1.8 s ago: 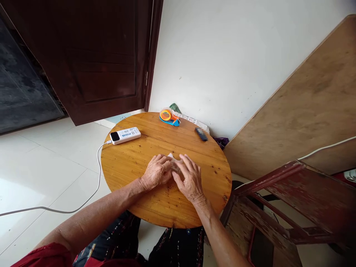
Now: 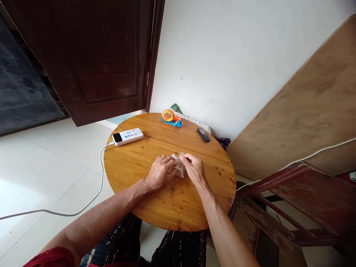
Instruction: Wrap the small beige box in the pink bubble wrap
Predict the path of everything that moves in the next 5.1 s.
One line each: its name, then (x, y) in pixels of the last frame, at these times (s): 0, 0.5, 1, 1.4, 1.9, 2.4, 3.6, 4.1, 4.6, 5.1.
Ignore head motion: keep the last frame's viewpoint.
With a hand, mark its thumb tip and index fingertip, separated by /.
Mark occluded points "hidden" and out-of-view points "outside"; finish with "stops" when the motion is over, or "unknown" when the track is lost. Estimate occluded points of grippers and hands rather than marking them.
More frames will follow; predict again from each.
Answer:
right hand: (181, 156)/(182, 162) (180, 170)/(174, 164) (181, 170)/(176, 165) (180, 174)/(179, 161) (180, 170)/(176, 162) (180, 172)/(176, 164) (185, 172)/(186, 162) (187, 170)/(187, 162) (191, 162)/(191, 159) (181, 149)/(181, 153)

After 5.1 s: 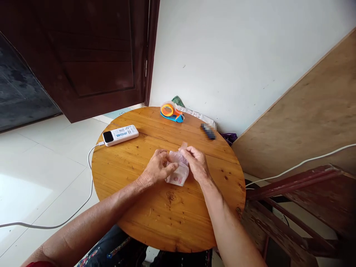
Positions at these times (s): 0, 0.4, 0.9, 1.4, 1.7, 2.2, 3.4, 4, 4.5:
small beige box: (177, 177) (177, 179) (176, 183) (176, 183) (176, 183) (176, 183) (176, 183) (176, 183) (183, 168)
pink bubble wrap sheet: (177, 168) (177, 172) (177, 171) (175, 167) (174, 165) (173, 162) (167, 176) (167, 172) (165, 172)
left hand: (176, 166)/(172, 160) (181, 159)/(174, 164) (172, 151)/(169, 156) (171, 150)/(162, 145) (162, 145)/(158, 151) (153, 154)/(154, 140) (180, 216)/(171, 213) (186, 201)/(187, 190) (189, 202)/(187, 188)
right hand: (181, 150)/(181, 155) (197, 145)/(196, 147) (190, 150)/(190, 159) (187, 152)/(186, 152) (193, 150)/(189, 155) (190, 157)/(191, 149) (192, 158)/(196, 148) (196, 159)/(197, 148) (182, 171)/(180, 158)

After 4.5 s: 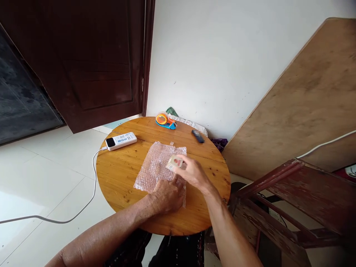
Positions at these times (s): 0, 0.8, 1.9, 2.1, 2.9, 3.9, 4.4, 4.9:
small beige box: (174, 163) (206, 169) (206, 169) (204, 169) (167, 170) stops
left hand: (182, 195)/(181, 184) (172, 180)/(174, 176) (179, 206)/(181, 190) (180, 208)/(179, 191) (157, 194)/(160, 189) (156, 195)/(159, 188) (156, 190)/(156, 193) (153, 193)/(155, 193)
right hand: (176, 168)/(174, 158) (181, 173)/(174, 167) (189, 170)/(184, 166) (203, 173)/(207, 161) (169, 175)/(169, 162) stops

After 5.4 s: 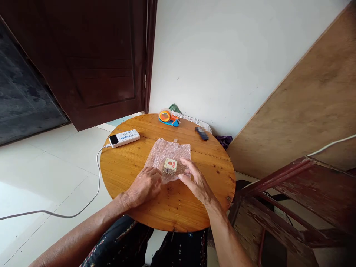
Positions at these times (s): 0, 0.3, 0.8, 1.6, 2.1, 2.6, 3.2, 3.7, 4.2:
pink bubble wrap sheet: (169, 159) (171, 156) (169, 156) (174, 165) (173, 161) (168, 160) (174, 160) (178, 159) (180, 165)
left hand: (157, 181)/(159, 184) (163, 164)/(163, 168) (169, 165)/(167, 165) (168, 167)/(170, 164) (165, 167)/(166, 161) (151, 165)/(148, 157) (160, 164)/(158, 164) (165, 171)/(172, 172) (170, 172)/(174, 173)
right hand: (179, 174)/(179, 159) (178, 174)/(177, 166) (178, 167)/(178, 171) (187, 167)/(186, 168) (172, 176)/(169, 172) (167, 175)/(166, 170) (167, 174)/(164, 155) (166, 177)/(166, 156) (192, 171)/(198, 165)

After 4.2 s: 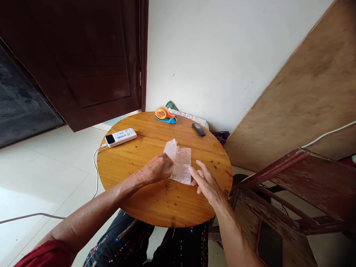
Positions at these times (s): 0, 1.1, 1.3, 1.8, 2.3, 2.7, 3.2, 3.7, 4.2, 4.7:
pink bubble wrap sheet: (178, 162) (173, 156) (172, 158) (172, 159) (170, 158) (170, 156) (171, 161) (167, 174) (169, 170) (168, 168)
left hand: (168, 169)/(172, 170) (169, 169)/(173, 155) (168, 169)/(171, 156) (167, 171)/(172, 158) (167, 172)/(176, 158) (167, 171)/(174, 166) (166, 167)/(163, 153) (165, 179)/(168, 170) (167, 166)/(166, 161) (169, 168)/(166, 151)
right hand: (189, 167)/(196, 161) (173, 164)/(174, 152) (173, 171)/(171, 152) (183, 162)/(184, 156) (169, 153)/(172, 155) (170, 153)/(171, 153) (173, 162)/(169, 161) (173, 177)/(169, 170) (173, 167)/(178, 176) (172, 162)/(170, 161)

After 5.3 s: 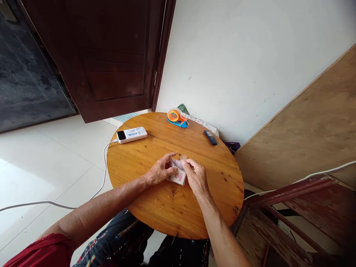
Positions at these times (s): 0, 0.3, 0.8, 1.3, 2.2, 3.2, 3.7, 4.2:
left hand: (179, 169)/(176, 154) (178, 166)/(177, 155) (178, 165)/(178, 157) (172, 165)/(175, 160) (175, 174)/(177, 174) (177, 171)/(178, 172) (172, 165)/(172, 172) (178, 178)/(180, 172)
right hand: (183, 160)/(181, 167) (183, 162)/(181, 170) (183, 169)/(178, 170) (182, 176)/(178, 170) (183, 177)/(178, 174) (184, 177)/(178, 172) (198, 175)/(195, 174) (183, 153)/(182, 159)

